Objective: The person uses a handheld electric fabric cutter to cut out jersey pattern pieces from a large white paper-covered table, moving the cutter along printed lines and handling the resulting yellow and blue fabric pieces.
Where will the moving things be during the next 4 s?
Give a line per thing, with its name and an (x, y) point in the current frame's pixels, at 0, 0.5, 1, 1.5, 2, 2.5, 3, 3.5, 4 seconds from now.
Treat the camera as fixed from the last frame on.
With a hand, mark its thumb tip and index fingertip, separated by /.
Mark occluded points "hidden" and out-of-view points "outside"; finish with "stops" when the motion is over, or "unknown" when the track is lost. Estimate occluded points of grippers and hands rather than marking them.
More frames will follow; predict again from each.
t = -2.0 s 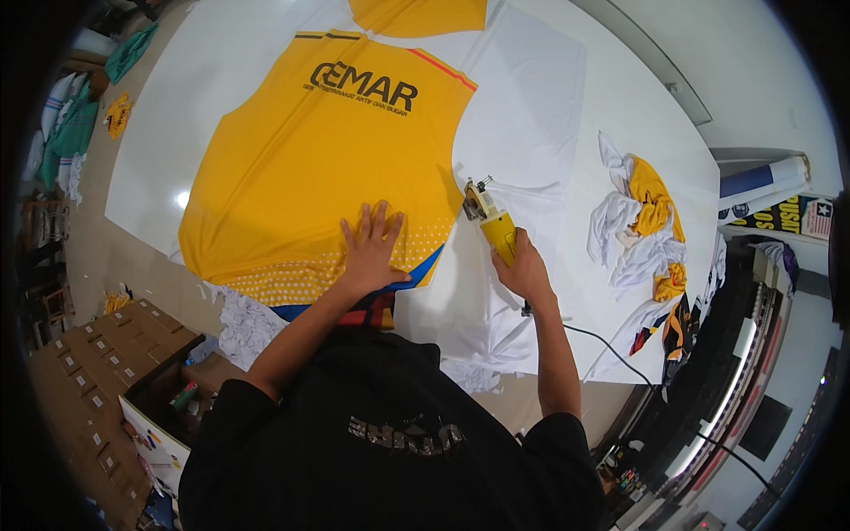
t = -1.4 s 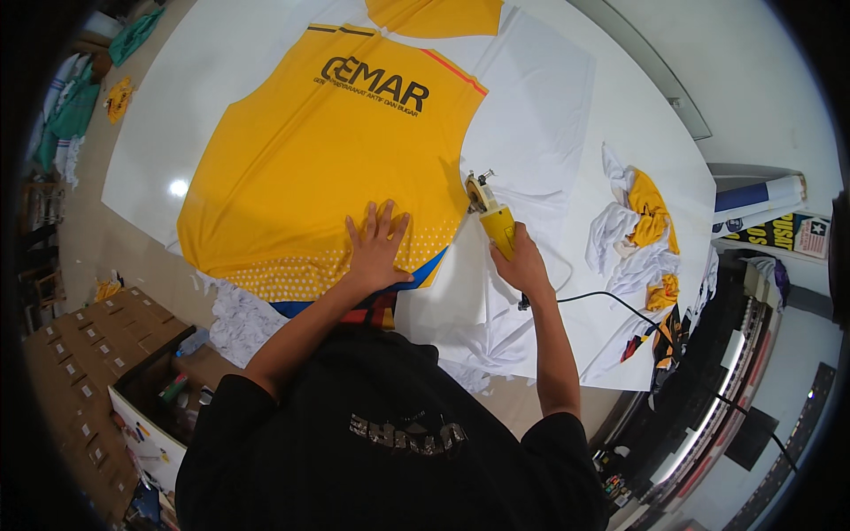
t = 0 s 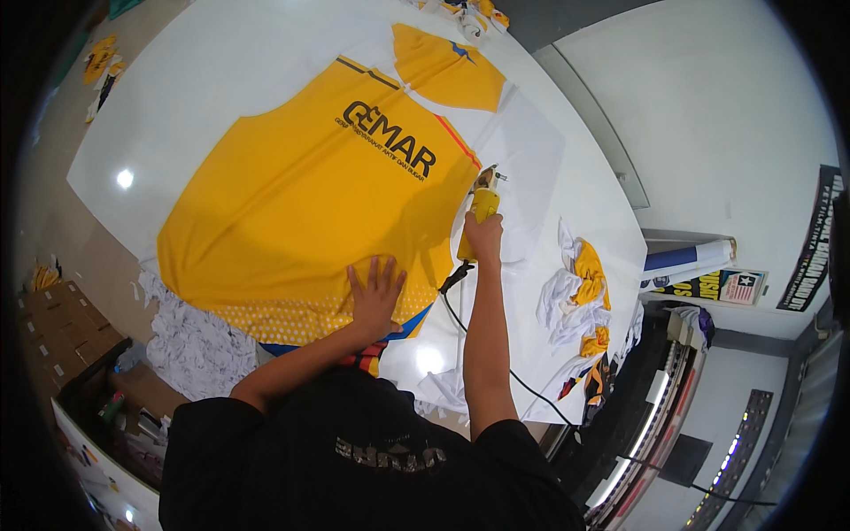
yellow electric fabric cutter: (483, 203) (498, 181) (517, 253) (502, 350) (466, 307) (468, 280) (465, 263) (456, 233) (446, 201)
yellow GEMAR jersey panel: (319, 206) (324, 206) (320, 210) (298, 224) stops
left hand: (400, 329)/(403, 274) (398, 329)/(402, 275) (356, 345)/(370, 297) (317, 339)/(308, 311) (369, 295)/(351, 238) unknown
right hand: (468, 213)/(489, 219) (485, 185)/(505, 193) (508, 264)/(508, 264) (492, 357)/(498, 354) (466, 329)/(481, 314) (469, 301)/(483, 285) (466, 286)/(480, 270) (458, 255)/(471, 245) (448, 224)/(463, 214)

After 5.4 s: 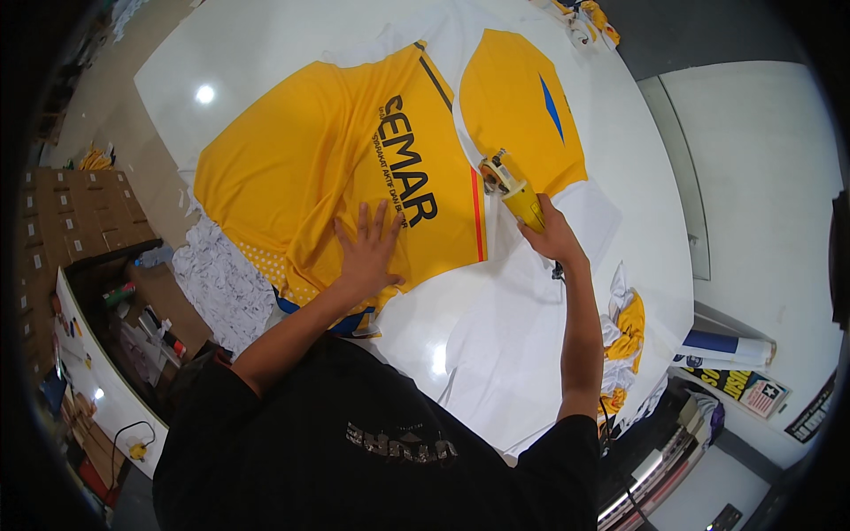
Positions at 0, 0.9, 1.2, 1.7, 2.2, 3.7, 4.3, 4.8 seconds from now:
yellow electric fabric cutter: (518, 198) (498, 171) (491, 155) (482, 129) (481, 116) (491, 128) (490, 123) (488, 117)
right hand: (523, 224)/(535, 200) (499, 198)/(516, 185) (489, 181)/(509, 171) (473, 153)/(500, 148) (469, 136)/(498, 136) (488, 150)/(511, 141) (491, 147)/(512, 136) (489, 140)/(511, 128)

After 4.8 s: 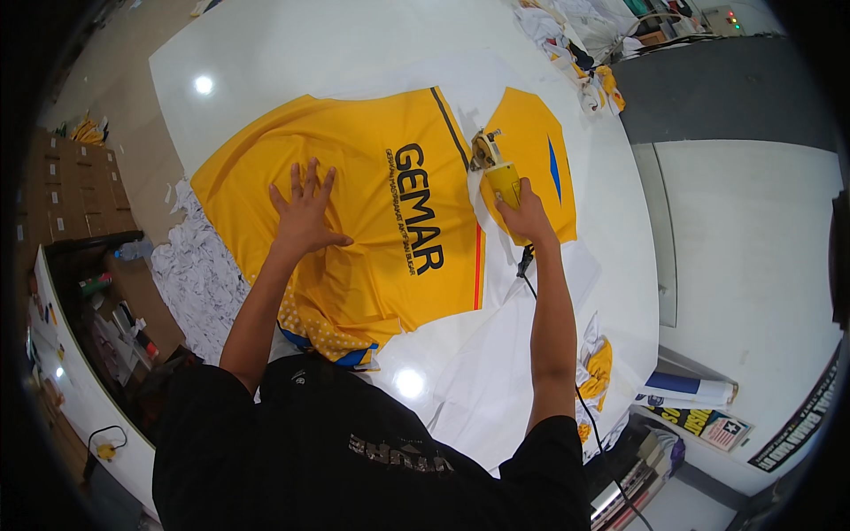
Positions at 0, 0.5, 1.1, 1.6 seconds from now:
yellow electric fabric cutter: (499, 177) (490, 149) (474, 105) (499, 72)
yellow GEMAR jersey panel: (351, 219) (350, 218) (351, 209) (352, 202)
right hand: (498, 200)/(518, 189) (488, 171)/(509, 161) (471, 128)/(492, 114) (489, 85)/(505, 87)

